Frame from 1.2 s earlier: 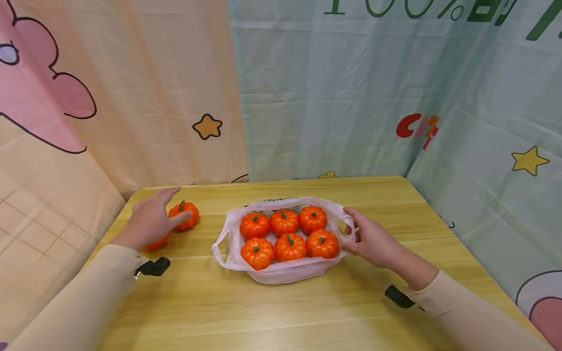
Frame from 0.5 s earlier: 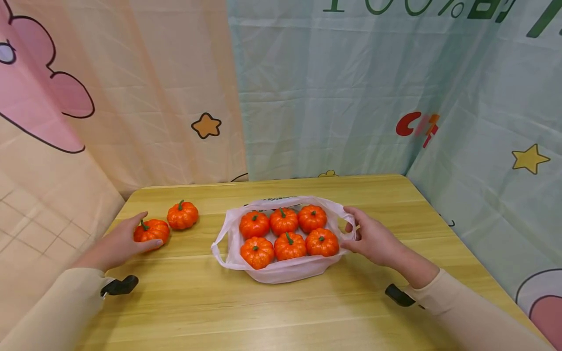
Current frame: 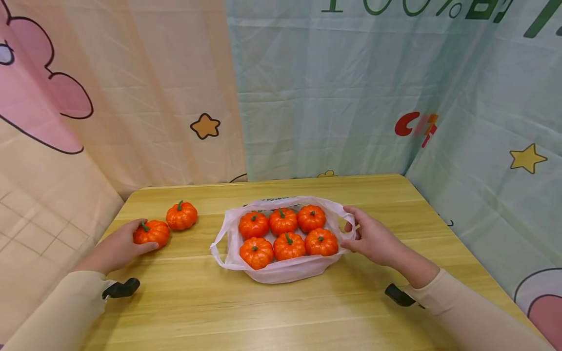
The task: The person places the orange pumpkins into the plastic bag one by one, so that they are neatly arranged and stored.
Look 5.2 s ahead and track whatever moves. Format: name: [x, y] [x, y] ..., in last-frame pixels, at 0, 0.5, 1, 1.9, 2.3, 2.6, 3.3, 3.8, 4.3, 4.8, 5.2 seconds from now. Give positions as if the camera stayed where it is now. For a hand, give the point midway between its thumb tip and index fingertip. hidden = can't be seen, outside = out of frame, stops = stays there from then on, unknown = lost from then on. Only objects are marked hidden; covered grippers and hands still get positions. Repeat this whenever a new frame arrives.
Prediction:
small orange pumpkin: [153, 234] [152, 234] [151, 234] [151, 234] [145, 223] [150, 210] [212, 208] [246, 216] [265, 223] [269, 225] [268, 227]
left hand: [149, 234] [148, 235] [148, 235] [147, 237] [140, 223] [147, 208] [210, 206] [244, 214] [265, 221] [269, 224] [268, 225]

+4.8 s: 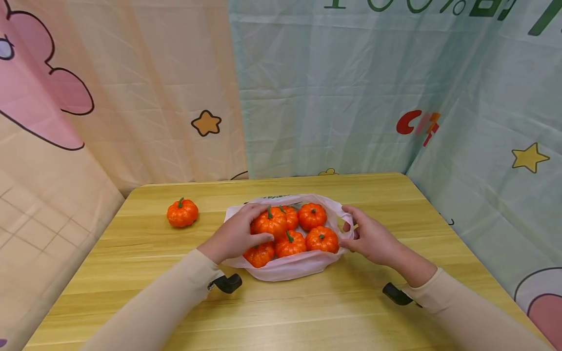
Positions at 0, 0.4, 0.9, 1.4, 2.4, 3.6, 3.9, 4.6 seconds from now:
left hand: [270, 222] [269, 223] [268, 222] [268, 222] [268, 222] [181, 204] [180, 206] unknown
right hand: [340, 226] [339, 226] [339, 226] [339, 227] [338, 227] [332, 223] [329, 222] [327, 223]

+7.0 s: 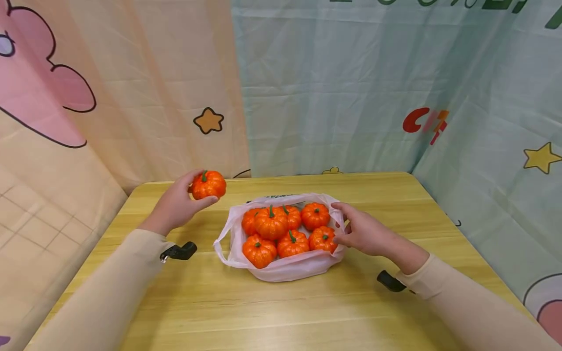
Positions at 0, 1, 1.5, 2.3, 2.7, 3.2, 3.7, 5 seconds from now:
small orange pumpkin: [208, 186] [298, 203] [307, 214] [308, 220] stops
left hand: [208, 184] [299, 202] [309, 213] [310, 220] stops

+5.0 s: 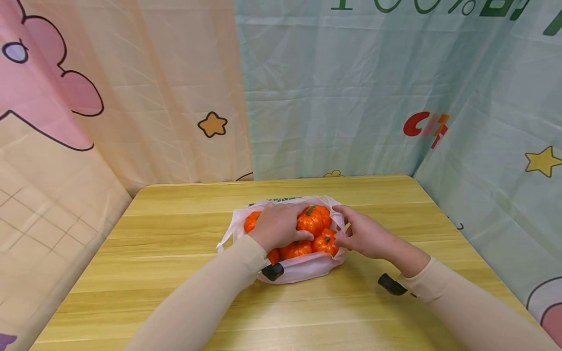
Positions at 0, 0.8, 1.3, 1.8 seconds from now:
right hand: [332, 226] [334, 225] [338, 219] [344, 214]

